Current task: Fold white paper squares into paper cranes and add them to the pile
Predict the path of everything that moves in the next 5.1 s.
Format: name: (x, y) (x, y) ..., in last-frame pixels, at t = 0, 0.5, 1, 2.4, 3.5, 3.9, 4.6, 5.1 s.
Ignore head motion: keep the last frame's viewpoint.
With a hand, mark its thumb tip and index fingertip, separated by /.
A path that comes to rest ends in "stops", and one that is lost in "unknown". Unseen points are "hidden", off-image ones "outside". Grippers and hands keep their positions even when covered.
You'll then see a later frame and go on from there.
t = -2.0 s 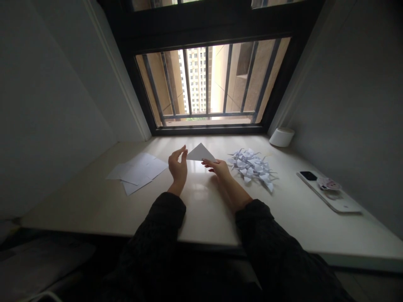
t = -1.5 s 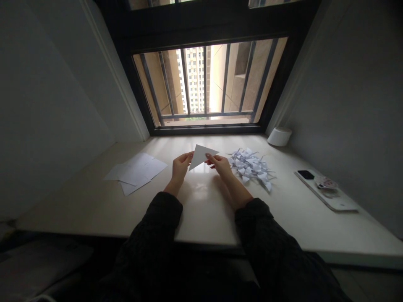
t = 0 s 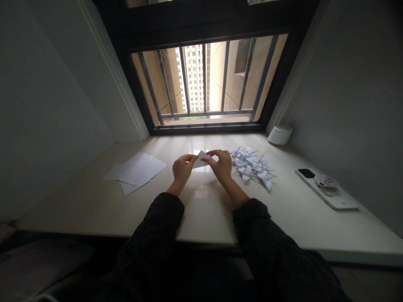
white paper square: (201, 160) (200, 161) (201, 154) (202, 158) (201, 150) (202, 151) (200, 157) (202, 160)
left hand: (197, 156)/(198, 158) (195, 155)/(195, 155) (191, 150)/(197, 148) (194, 156)/(193, 159) (194, 153)/(186, 147) (195, 154)/(194, 152) (198, 156)/(191, 145) (200, 158)/(199, 153)
right hand: (203, 157)/(207, 155) (203, 157)/(205, 157) (206, 153)/(206, 158) (211, 153)/(212, 158) (211, 151)/(212, 153) (213, 150)/(216, 150) (209, 152)/(210, 149) (207, 153)/(209, 148)

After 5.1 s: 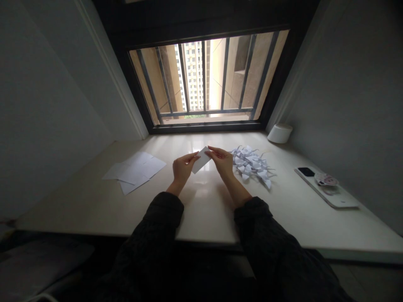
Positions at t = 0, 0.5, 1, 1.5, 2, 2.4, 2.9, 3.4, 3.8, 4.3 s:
white paper square: (201, 159) (202, 160) (201, 156) (202, 156) (201, 159) (199, 159) (199, 157) (203, 148) (198, 150) (199, 150)
right hand: (207, 151)/(208, 147) (207, 151)/(209, 149) (200, 156)/(202, 156) (199, 158)/(201, 161) (200, 159)/(203, 163) (202, 158)/(203, 162) (202, 156)/(203, 161) (207, 151)/(206, 157) (201, 155)/(200, 158) (204, 153)/(203, 157)

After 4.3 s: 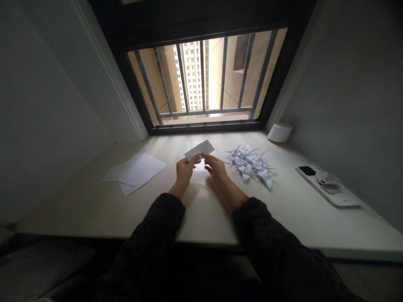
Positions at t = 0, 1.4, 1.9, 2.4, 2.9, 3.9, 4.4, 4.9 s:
white paper square: (199, 150) (197, 155) (198, 149) (194, 150) (191, 154) (197, 153) (198, 159) (198, 158)
left hand: (200, 155)/(199, 156) (196, 155)/(194, 156) (197, 155)/(198, 157) (188, 151)/(188, 153) (179, 151)/(181, 156) (171, 151)/(176, 156) (196, 157)/(196, 150) (195, 157)/(193, 155)
right hand: (203, 154)/(203, 158) (202, 160)/(204, 163) (199, 158)/(199, 163) (195, 161)/(196, 165) (193, 163)/(195, 168) (198, 161)/(199, 163) (198, 165)/(201, 168) (203, 156)/(206, 164)

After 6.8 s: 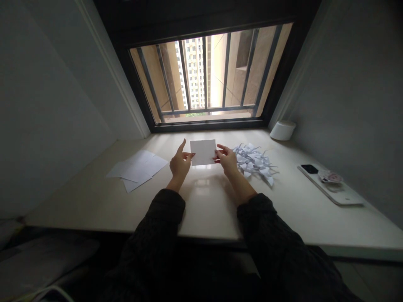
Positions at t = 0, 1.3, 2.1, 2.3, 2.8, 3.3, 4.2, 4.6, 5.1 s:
left hand: (195, 154)/(187, 142) (195, 150)/(185, 142) (200, 153)/(198, 149) (200, 154)/(198, 149) (200, 154)/(197, 150) (200, 155)/(197, 151) (198, 152)/(196, 148) (204, 155)/(204, 156) (206, 156)/(205, 159)
right hand: (215, 150)/(216, 145) (212, 149)/(215, 145) (208, 151)/(209, 146) (208, 150)/(210, 145) (209, 150)/(211, 144) (202, 155)/(202, 159) (203, 157)/(206, 161) (207, 151)/(208, 157) (217, 146)/(215, 152)

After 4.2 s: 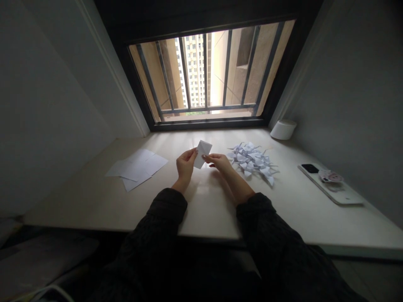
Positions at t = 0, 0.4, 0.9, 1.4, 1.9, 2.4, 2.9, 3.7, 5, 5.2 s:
white paper square: (202, 154) (205, 146) (205, 148) (203, 150) (204, 151) (206, 146) (205, 146) (202, 149) (204, 151) (204, 152)
left hand: (198, 152)/(196, 147) (204, 154)/(204, 155) (206, 155)/(205, 158) (203, 155)/(202, 157) (200, 153)/(200, 153) (204, 153)/(204, 153) (198, 148)/(197, 149) (188, 149)/(189, 153) (199, 152)/(199, 146) (198, 152)/(199, 150)
right hand: (203, 156)/(205, 160) (207, 151)/(208, 156) (217, 146)/(215, 151) (216, 146)/(215, 154) (207, 154)/(209, 159) (206, 153)/(207, 157) (203, 155)/(204, 159) (202, 156)/(203, 161) (206, 156)/(207, 160) (206, 155)/(207, 159)

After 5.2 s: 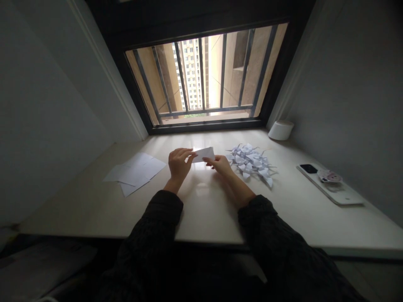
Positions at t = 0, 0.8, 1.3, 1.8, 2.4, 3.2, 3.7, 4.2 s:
left hand: (196, 155)/(197, 153) (188, 151)/(188, 153) (193, 151)/(194, 157) (194, 153)/(195, 158) (199, 158)/(199, 160) (195, 153)/(195, 156) (196, 155)/(195, 158) (197, 156)/(197, 158)
right hand: (204, 158)/(205, 162) (209, 151)/(210, 155) (213, 151)/(215, 150) (215, 150)/(217, 149) (217, 150)/(221, 147) (207, 154)/(208, 151) (206, 155)/(207, 156) (203, 158)/(204, 161)

